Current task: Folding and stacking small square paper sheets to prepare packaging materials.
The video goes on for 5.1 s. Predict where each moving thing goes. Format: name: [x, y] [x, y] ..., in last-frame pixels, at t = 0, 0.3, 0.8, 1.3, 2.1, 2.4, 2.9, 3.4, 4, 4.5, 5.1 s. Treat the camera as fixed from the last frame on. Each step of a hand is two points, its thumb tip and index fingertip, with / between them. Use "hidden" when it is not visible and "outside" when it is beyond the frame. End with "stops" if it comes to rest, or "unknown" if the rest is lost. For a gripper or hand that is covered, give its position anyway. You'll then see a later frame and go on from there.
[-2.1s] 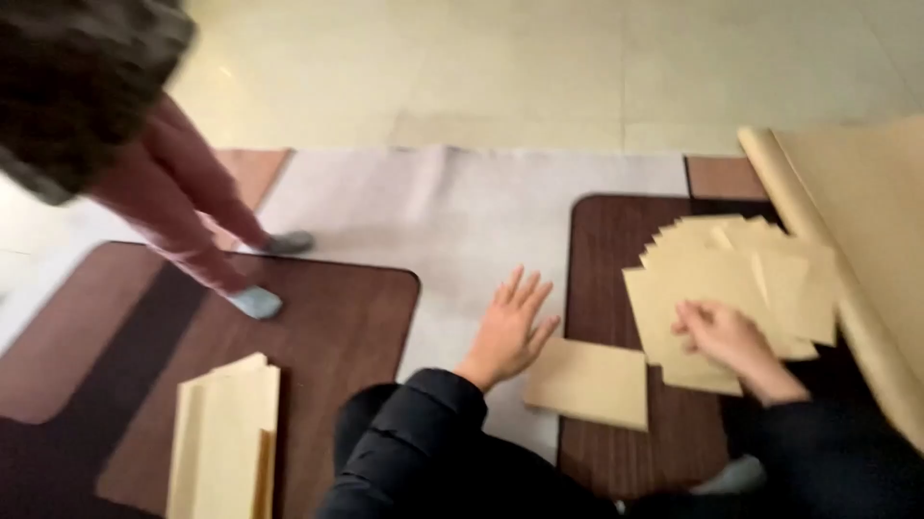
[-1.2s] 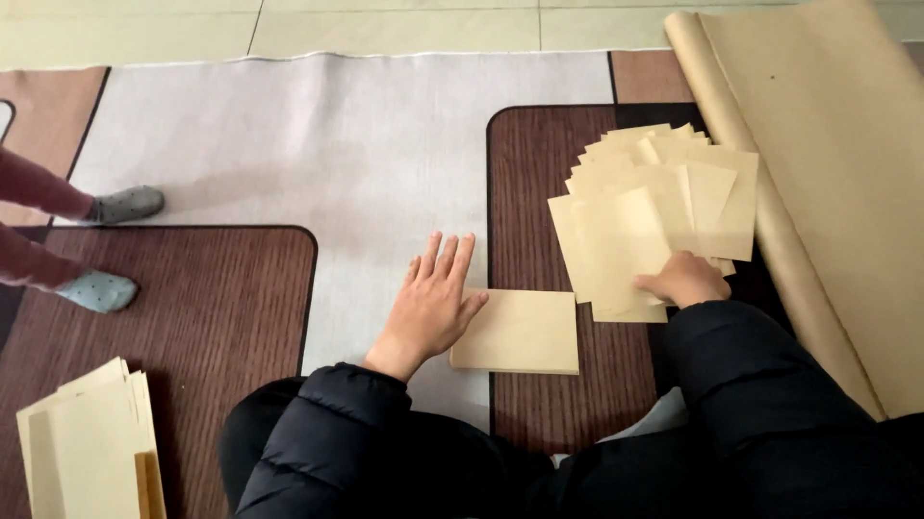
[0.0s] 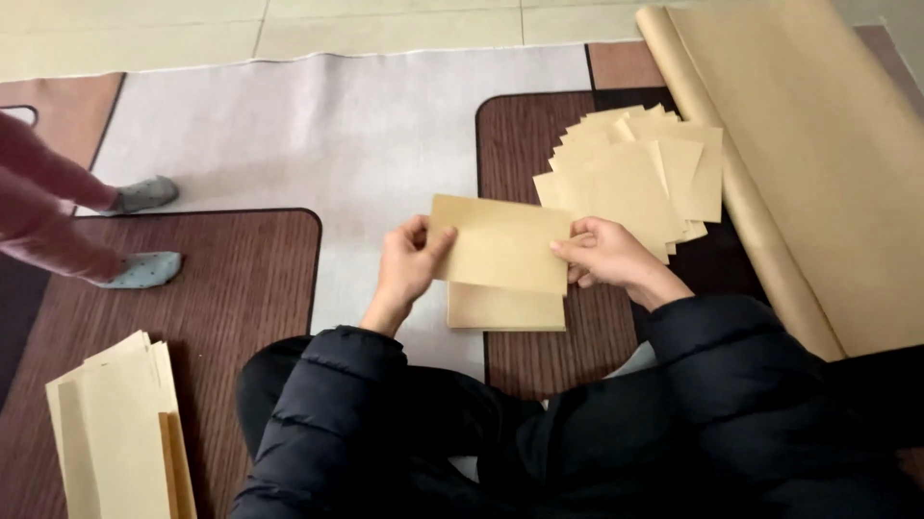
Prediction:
tan paper sheet: [500, 245] [508, 255] [511, 283] [510, 290] [512, 296] [503, 295] stops
tan paper sheet: [630, 195] [630, 195] [630, 195] [630, 195] [630, 195] [630, 195] [629, 216] [626, 143] [482, 234] [491, 221] [492, 235]
left hand: [452, 230]/[449, 232] [457, 250]/[445, 260] [452, 278]/[447, 281] [454, 283]/[447, 285] [458, 294]/[442, 294] [454, 282]/[434, 273] [450, 283]/[427, 277] [453, 273]/[438, 257] [453, 252]/[419, 204] [441, 240]/[444, 237] [438, 236]/[438, 239]
right hand: [557, 247]/[568, 239] [571, 254]/[578, 256] [573, 286]/[577, 292] [572, 293]/[579, 301] [577, 295]/[578, 308] [623, 246]/[639, 251] [638, 264]/[684, 231] [649, 178]/[662, 178] [551, 238]/[542, 234] [549, 229]/[550, 226] [555, 248]/[555, 253]

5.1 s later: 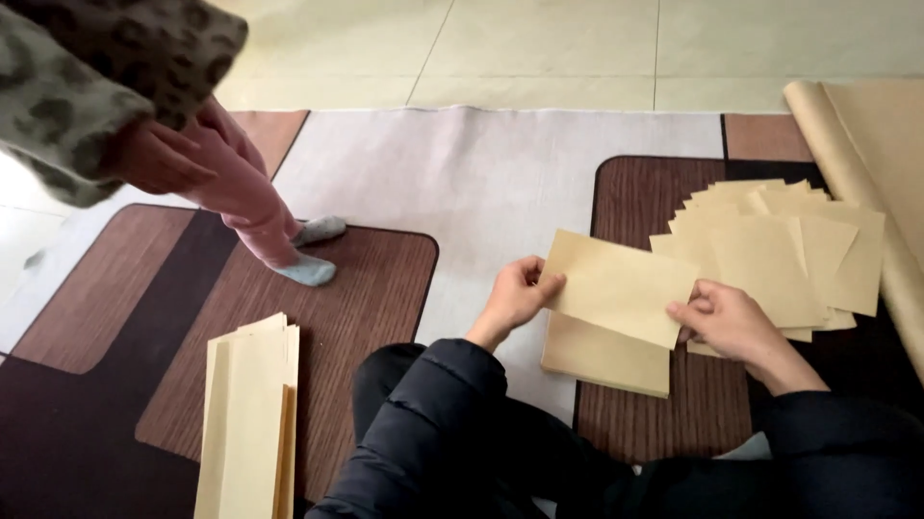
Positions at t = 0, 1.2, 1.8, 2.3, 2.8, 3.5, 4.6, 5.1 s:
tan paper sheet: [618, 288] [611, 335] [614, 339] stops
tan paper sheet: [761, 271] [761, 271] [761, 271] [761, 271] [761, 271] [772, 265] [616, 282] [623, 310]
left hand: [556, 281]/[555, 283] [547, 329]/[543, 329] [550, 331]/[540, 328] [550, 326]/[541, 331] [542, 315]/[531, 316] [557, 310]/[537, 299] [583, 277]/[574, 282] [569, 305]/[556, 308]
right hand: [676, 312]/[676, 317] [674, 351]/[680, 362] [674, 353]/[686, 369] [683, 350]/[682, 362] [703, 321]/[723, 331] [739, 317]/[767, 303] [678, 297]/[687, 293] [678, 323]/[690, 327]

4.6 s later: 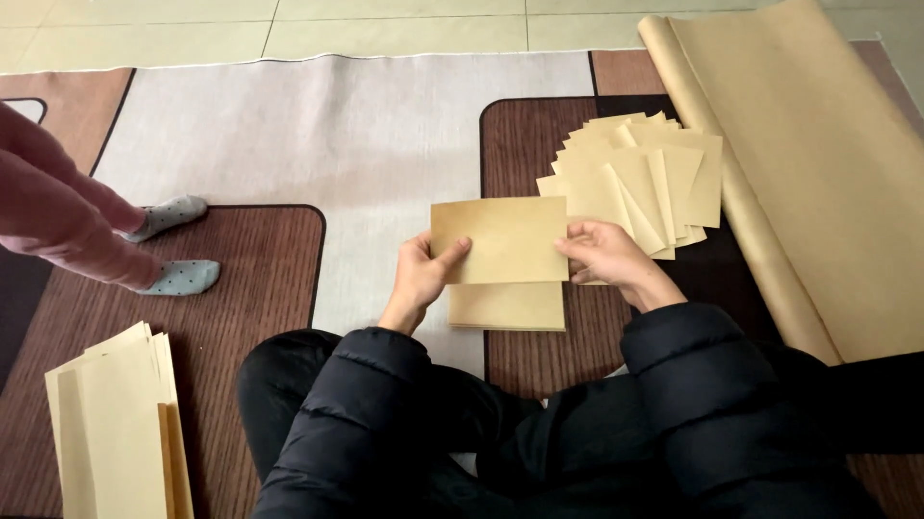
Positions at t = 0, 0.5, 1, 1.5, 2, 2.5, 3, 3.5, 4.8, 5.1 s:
tan paper sheet: [500, 239] [512, 264] [511, 284] [507, 288] stops
tan paper sheet: [595, 202] [595, 202] [595, 202] [595, 202] [595, 202] [595, 202] [595, 202] [602, 210] [493, 245] [498, 241]
left hand: [468, 238]/[461, 244] [462, 267]/[450, 272] [448, 284]/[449, 288] [447, 287]/[448, 290] [446, 290]/[442, 292] [442, 287]/[437, 289] [446, 271]/[435, 274] [451, 256]/[438, 252] [461, 238]/[459, 239] [448, 226]/[453, 221]
right hand: [558, 245]/[567, 240] [563, 269]/[574, 271] [568, 291]/[572, 295] [567, 297]/[571, 302] [572, 296]/[580, 306] [567, 299]/[569, 304] [618, 256]/[656, 244] [637, 239]/[654, 242] [549, 219]/[541, 206] [563, 213]/[554, 201]

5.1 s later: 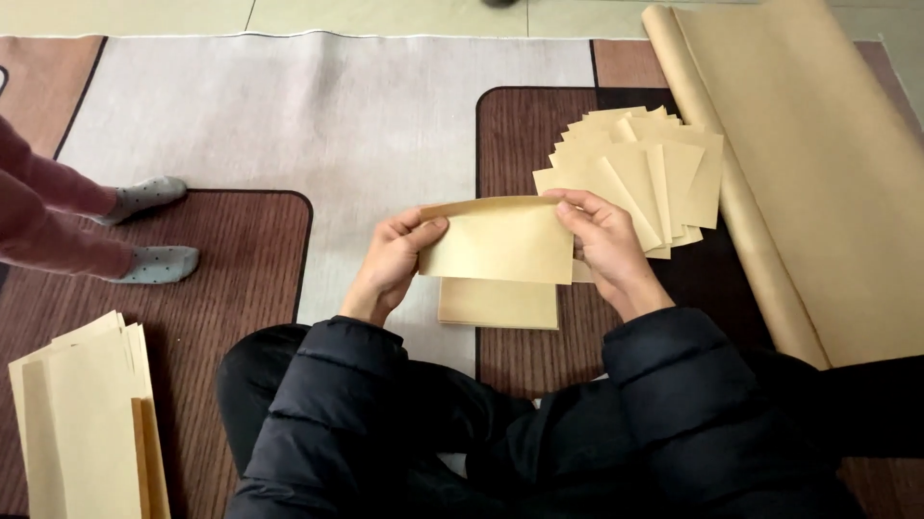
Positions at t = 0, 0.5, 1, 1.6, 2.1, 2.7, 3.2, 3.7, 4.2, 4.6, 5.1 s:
tan paper sheet: [497, 239] [502, 258] [505, 282] [507, 282] [509, 283] [518, 260] stops
tan paper sheet: [601, 185] [601, 185] [601, 185] [601, 185] [601, 185] [601, 185] [599, 186] [556, 157] [514, 232] [535, 281] [525, 254]
left hand: [442, 220]/[447, 214] [447, 252]/[437, 254] [452, 277]/[442, 277] [449, 281]/[441, 281] [442, 279]/[441, 284] [433, 258]/[420, 239] [437, 255]/[426, 236] [489, 228]/[474, 215] [469, 252]/[480, 243] [486, 276]/[492, 270] [462, 234]/[471, 224]
right hand: [562, 209]/[554, 196] [558, 250]/[569, 253] [567, 286]/[569, 293] [564, 290]/[569, 299] [568, 287]/[569, 298] [601, 245]/[622, 227] [605, 250]/[614, 238] [569, 213]/[574, 190] [558, 218]/[598, 174] [558, 235]/[546, 229] [576, 212]/[562, 202]

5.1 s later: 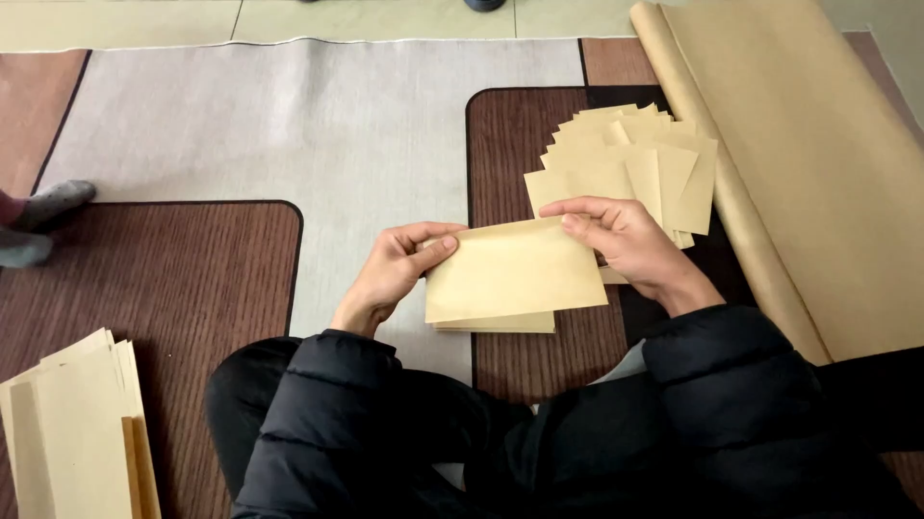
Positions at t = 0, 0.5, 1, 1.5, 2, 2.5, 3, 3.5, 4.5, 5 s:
tan paper sheet: [514, 270] [505, 267] [495, 267] [496, 293] stops
tan paper sheet: [595, 183] [595, 183] [595, 183] [595, 183] [595, 183] [595, 183] [595, 183] [595, 183] [581, 126] [445, 305]
left hand: [452, 243]/[462, 233] [443, 235]/[448, 224] [439, 267]/[430, 272] [437, 290]/[432, 292] [440, 291]/[433, 292] [440, 293]/[428, 290] [430, 291]/[427, 295] [413, 258]/[403, 242] [438, 244]/[437, 225] [440, 239]/[426, 198]
right hand: [567, 219]/[553, 209] [562, 239]/[555, 233] [551, 259]/[560, 263] [550, 292]/[560, 301] [550, 291]/[559, 298] [552, 297]/[566, 299] [558, 288]/[562, 289] [635, 222]/[647, 223] [594, 188]/[606, 171] [524, 280]/[511, 272]

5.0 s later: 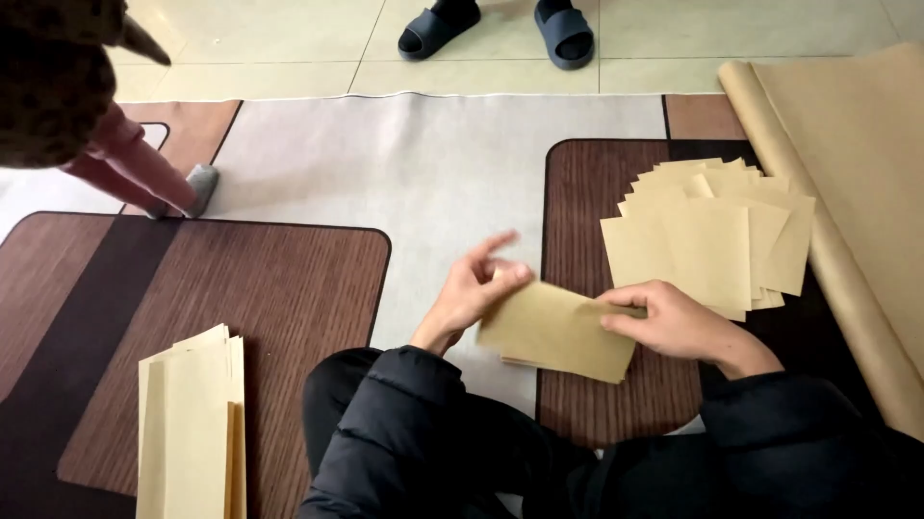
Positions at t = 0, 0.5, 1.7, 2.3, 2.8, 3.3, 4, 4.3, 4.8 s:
tan paper sheet: [557, 330] [565, 307] [566, 285] [558, 330] stops
left hand: [523, 275]/[510, 236] [518, 273]/[522, 256] [506, 270]/[502, 275] [502, 312]/[495, 313] [504, 318]/[494, 320] [505, 320]/[490, 318] [491, 297]/[471, 295] [489, 281]/[471, 264] [497, 280]/[479, 261]
right hand: [604, 322]/[590, 313] [616, 277]/[605, 263] [628, 278]/[629, 280] [619, 333]/[625, 342] [615, 335]/[624, 344] [614, 338]/[625, 345] [648, 313]/[649, 315] [700, 269]/[714, 257] [718, 288]/[751, 275]

